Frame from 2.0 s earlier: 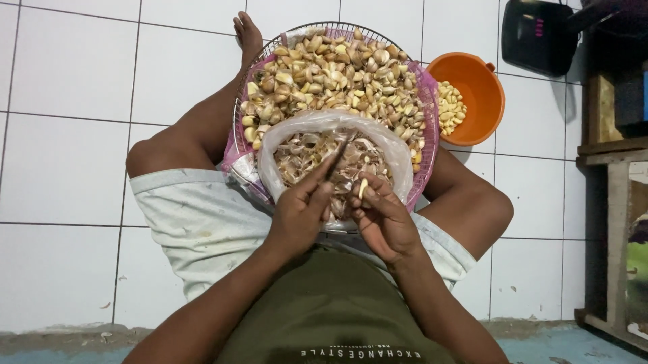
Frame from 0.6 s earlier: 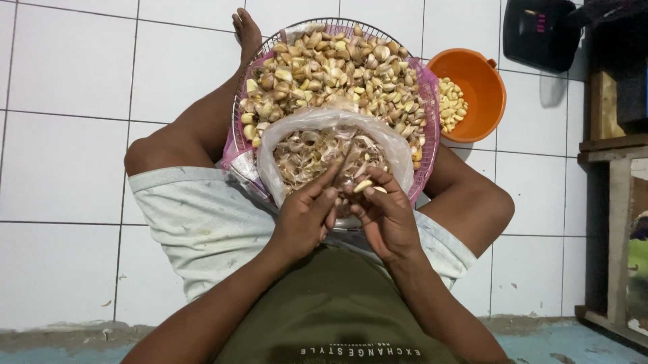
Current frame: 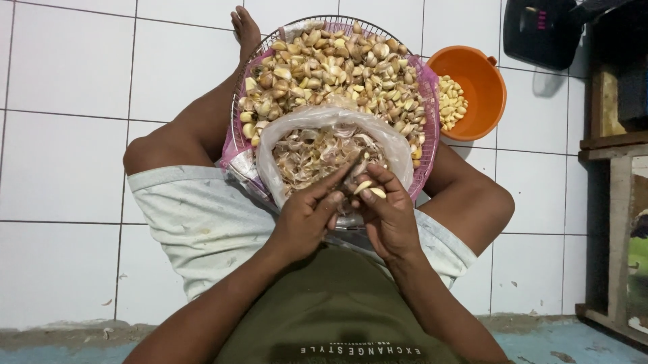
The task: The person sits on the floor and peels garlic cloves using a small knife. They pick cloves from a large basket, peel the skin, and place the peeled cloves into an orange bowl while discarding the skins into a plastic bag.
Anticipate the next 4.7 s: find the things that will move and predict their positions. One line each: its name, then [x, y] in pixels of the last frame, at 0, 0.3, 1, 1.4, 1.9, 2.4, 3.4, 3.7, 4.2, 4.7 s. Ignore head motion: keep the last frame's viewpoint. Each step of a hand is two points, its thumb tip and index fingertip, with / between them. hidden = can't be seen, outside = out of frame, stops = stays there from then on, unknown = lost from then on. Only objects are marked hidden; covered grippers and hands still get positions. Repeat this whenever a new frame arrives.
small knife: [350, 170] [345, 167] [353, 170] [360, 171] [352, 161] [409, 177] [383, 163] [383, 180] [366, 163] [371, 180]
slim garlic cloves: [369, 189] [364, 185] [493, 86] hidden hidden hidden hidden hidden hidden hidden
small garlic clove: hidden hidden hidden hidden hidden [382, 160] hidden hidden hidden [358, 167]
left hand: [335, 194]/[346, 164] [329, 193]/[336, 162] [343, 200]/[343, 164] [351, 206]/[343, 155] [337, 200]/[334, 154] [379, 208]/[379, 149] [359, 199]/[370, 166] [359, 214]/[370, 173] [338, 197]/[351, 169] [345, 203]/[353, 162]
right hand: [362, 192]/[370, 168] [368, 190]/[370, 166] [501, 74]/[514, 65] [355, 80]/[350, 68] [354, 84]/[358, 65] [385, 170]/[387, 150] [371, 179]/[383, 174] [368, 184]/[378, 189] [348, 185]/[363, 178] [360, 175]/[366, 156]

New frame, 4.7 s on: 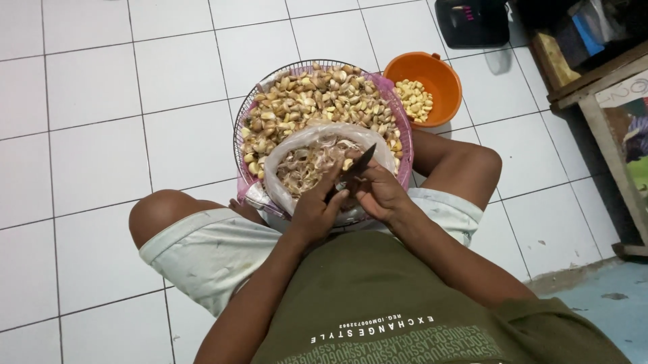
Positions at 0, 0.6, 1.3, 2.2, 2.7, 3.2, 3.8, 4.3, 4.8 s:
small knife: [358, 166] [335, 159] [344, 154] [323, 145] [347, 168] [317, 139] [346, 144] [332, 142] [321, 135]
pair of garlic cloves: hidden hidden hidden hidden hidden [340, 95] [344, 157] [342, 166] [342, 167]
left hand: [344, 190]/[340, 157] [332, 179]/[328, 148] [334, 183]/[336, 160] [320, 168]/[312, 140] [334, 190]/[339, 169] [313, 169]/[312, 139] [337, 172]/[332, 143] [326, 171]/[325, 151] [316, 163]/[309, 143]
right hand: [352, 170]/[351, 154] [347, 173]/[345, 155] [353, 168]/[350, 154] [369, 143]/[360, 123] [282, 115]/[273, 103] [342, 99]/[338, 91] [347, 163]/[349, 155] [348, 168]/[342, 158] [344, 168]/[335, 155]

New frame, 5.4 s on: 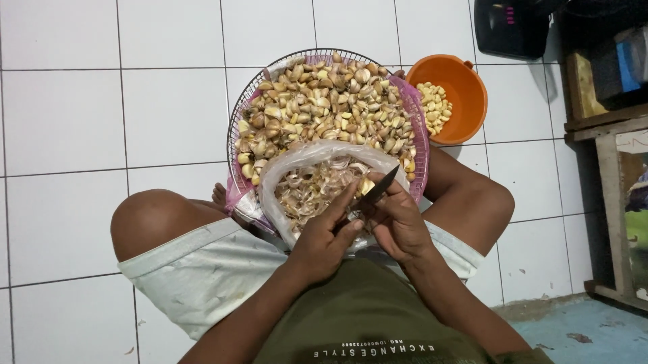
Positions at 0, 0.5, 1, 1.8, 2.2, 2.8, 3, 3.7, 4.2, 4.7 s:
small knife: [376, 190] [371, 185] [362, 178] [363, 181] [369, 184] [353, 186] [371, 185] [354, 174] [369, 187] [369, 203]
pair of garlic cloves: [367, 187] [362, 190] [361, 204] [381, 199] [380, 201] [372, 193] [375, 192] [375, 212] [479, 99] hidden
left hand: [358, 221]/[356, 181] [354, 218]/[354, 187] [348, 214]/[346, 182] [345, 212]/[349, 181] [349, 217]/[359, 191] [340, 210]/[347, 184] [353, 220]/[352, 188] [341, 208]/[341, 181] [355, 223]/[353, 191] [350, 229]/[353, 204]
right hand: [373, 197]/[370, 175] [370, 204]/[367, 183] [370, 202]/[366, 182] [365, 203]/[367, 192] [364, 201]/[371, 195] [377, 192]/[375, 185] [378, 195]/[376, 189] [383, 202]/[375, 191] [492, 80]/[504, 75] [324, 79]/[311, 61]

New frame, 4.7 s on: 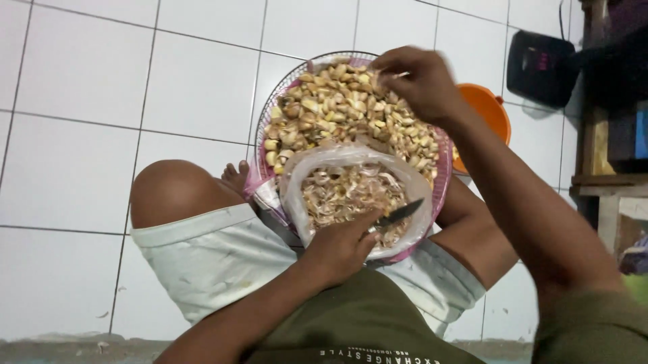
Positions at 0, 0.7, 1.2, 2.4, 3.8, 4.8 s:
small knife: [399, 213] [389, 196] [409, 199] [402, 198] [415, 207] [421, 221]
plump garlic cloves: hidden [362, 102] [394, 211] [391, 224] [396, 223] [405, 212]
left hand: [376, 236]/[381, 211] [361, 235]/[376, 206] [384, 229]/[389, 190] [379, 220]/[389, 190] [388, 232]/[395, 205] [390, 243]/[398, 205]
right hand: [380, 83]/[373, 62] [363, 104]/[354, 89] [403, 206]/[402, 195] [399, 221]/[392, 209] [402, 216]/[399, 198] [412, 209]/[394, 195]

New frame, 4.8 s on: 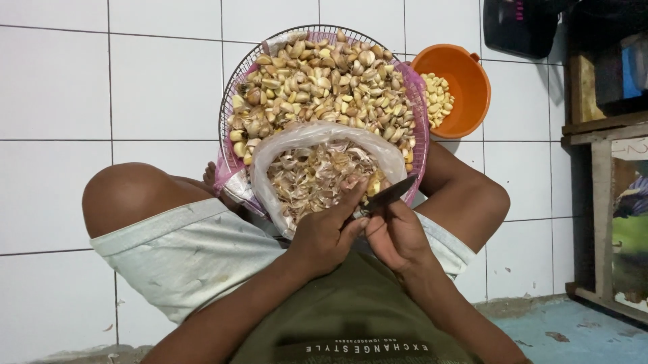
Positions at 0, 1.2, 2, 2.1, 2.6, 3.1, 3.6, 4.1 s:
small knife: [389, 195] [346, 160] [371, 178] [373, 177] [355, 175] [331, 186] [322, 172] [370, 181]
plump garlic cloves: [374, 188] [367, 199] hidden hidden hidden hidden hidden hidden
unpeeled garlic clove: hidden hidden hidden hidden hidden [317, 100] [381, 139] [362, 196]
left hand: [360, 221]/[363, 181] [330, 189]/[339, 168] [349, 204]/[354, 173] [350, 206]/[354, 173] [336, 207]/[342, 177] [330, 203]/[330, 172] [316, 204]/[314, 174] [351, 212]/[356, 172]
right hand: [380, 184]/[360, 172] [362, 207]/[369, 182] [485, 85]/[484, 73] [429, 83]/[437, 68] [316, 106]/[317, 97] [317, 109]/[315, 93] [381, 136]/[390, 130] [370, 184]/[366, 180]

